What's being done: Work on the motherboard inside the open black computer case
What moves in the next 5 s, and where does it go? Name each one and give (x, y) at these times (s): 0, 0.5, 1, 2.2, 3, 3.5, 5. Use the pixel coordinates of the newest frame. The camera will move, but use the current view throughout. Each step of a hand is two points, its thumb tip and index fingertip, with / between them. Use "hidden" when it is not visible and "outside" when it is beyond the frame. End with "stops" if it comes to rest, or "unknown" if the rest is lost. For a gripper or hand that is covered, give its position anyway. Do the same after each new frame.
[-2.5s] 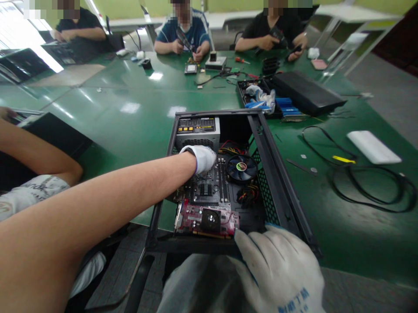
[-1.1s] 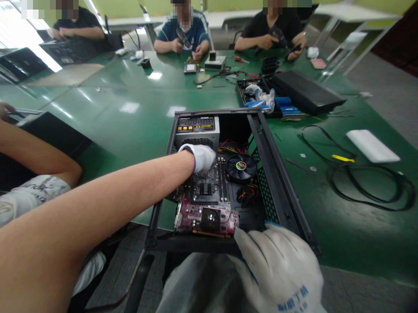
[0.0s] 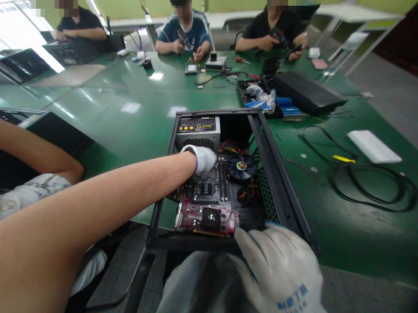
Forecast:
open black computer case: (225, 177) (225, 177) (225, 177) (225, 176) (224, 177) (215, 131) (219, 178)
left hand: (201, 180)/(208, 168) (201, 179)/(209, 169) (205, 177)/(208, 165) (203, 176)/(209, 166) (210, 177)/(215, 163) (203, 116)/(203, 109) (205, 172)/(206, 162)
right hand: (241, 247)/(236, 232) (240, 247)/(235, 231) (241, 247)/(235, 232) (240, 248)/(234, 232) (234, 251)/(236, 231) (216, 158)/(229, 154) (232, 245)/(231, 232)

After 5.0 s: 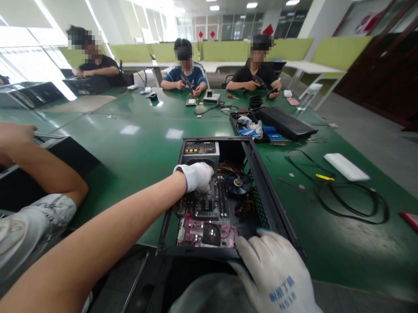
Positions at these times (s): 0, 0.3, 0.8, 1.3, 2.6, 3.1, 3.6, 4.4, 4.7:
right hand: (238, 254)/(235, 243) (240, 257)/(235, 240) (243, 257)/(235, 241) (246, 255)/(236, 242) (241, 255)/(236, 242) (242, 258)/(236, 242) stops

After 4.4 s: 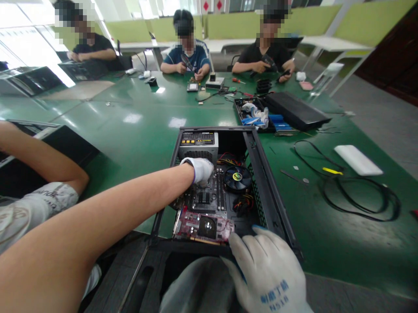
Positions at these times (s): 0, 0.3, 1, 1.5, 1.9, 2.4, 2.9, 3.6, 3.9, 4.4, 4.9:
open black computer case: (221, 187) (222, 187) (222, 186) (222, 186) (221, 187) (221, 188) (221, 191) (219, 180) (215, 150) (212, 113) (214, 122)
left hand: (204, 185)/(206, 176) (203, 185)/(207, 176) (202, 183)/(207, 175) (202, 183)/(207, 175) (203, 183)/(208, 175) (202, 187)/(207, 177) (203, 190)/(206, 178) (224, 165)/(216, 161) (206, 134)/(202, 137) (188, 136)/(184, 141) (179, 132)/(179, 131)
right hand: (230, 254)/(228, 236) (231, 253)/(228, 235) (231, 254)/(228, 236) (232, 253)/(229, 237) (231, 254)/(229, 237) (232, 253)/(230, 236) (232, 252)/(230, 236) (228, 232)/(232, 224) (218, 174)/(229, 168) (218, 121)/(223, 113) (217, 138)/(222, 129)

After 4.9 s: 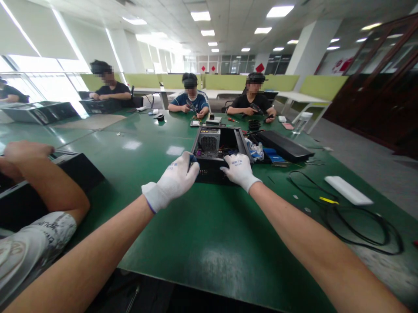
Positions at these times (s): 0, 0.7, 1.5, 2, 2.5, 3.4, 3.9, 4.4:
open black computer case: (219, 155) (234, 221) (237, 228) stops
left hand: (196, 163)/(194, 163) (218, 208)/(220, 197) (212, 219)/(217, 210) (211, 223)/(218, 210) (212, 220)/(216, 212) stops
right hand: (223, 168)/(227, 160) (252, 292)/(249, 278) outside/(255, 294) outside/(253, 294) outside/(254, 294) (268, 311)/(254, 294) (267, 309)/(254, 293) (262, 309)/(252, 292)

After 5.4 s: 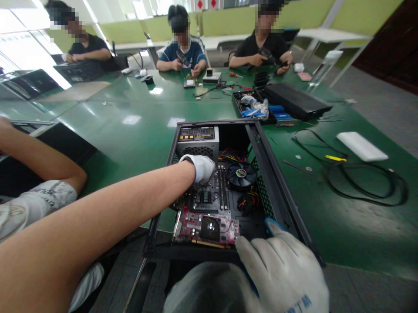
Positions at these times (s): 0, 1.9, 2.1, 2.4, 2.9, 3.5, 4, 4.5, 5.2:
open black computer case: (225, 187) (220, 196) (221, 201) (222, 202) (220, 201) (221, 198) (221, 198) (220, 200) (222, 204)
right hand: (240, 256)/(236, 240) (233, 260)/(235, 241) (232, 262)/(235, 242) (232, 261)/(235, 239) (232, 261)/(235, 240) (233, 262)/(234, 241) (233, 262)/(234, 242) (233, 263)/(236, 243) (234, 269)/(236, 248)

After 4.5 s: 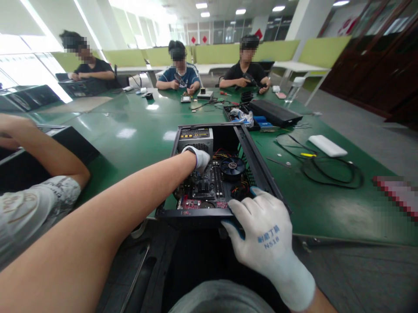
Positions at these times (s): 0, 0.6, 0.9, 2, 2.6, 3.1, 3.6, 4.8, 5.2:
left hand: (200, 178)/(203, 168) (201, 182)/(204, 169) (200, 183)/(203, 170) (202, 181)/(205, 170) (205, 179)/(205, 168) (208, 176)/(206, 165) (203, 179)/(203, 167) (202, 178)/(202, 167) (210, 176)/(205, 167)
right hand: (228, 221)/(230, 207) (229, 226)/(230, 210) (230, 228)/(231, 213) (229, 228)/(231, 212) (229, 229)/(233, 213) stops

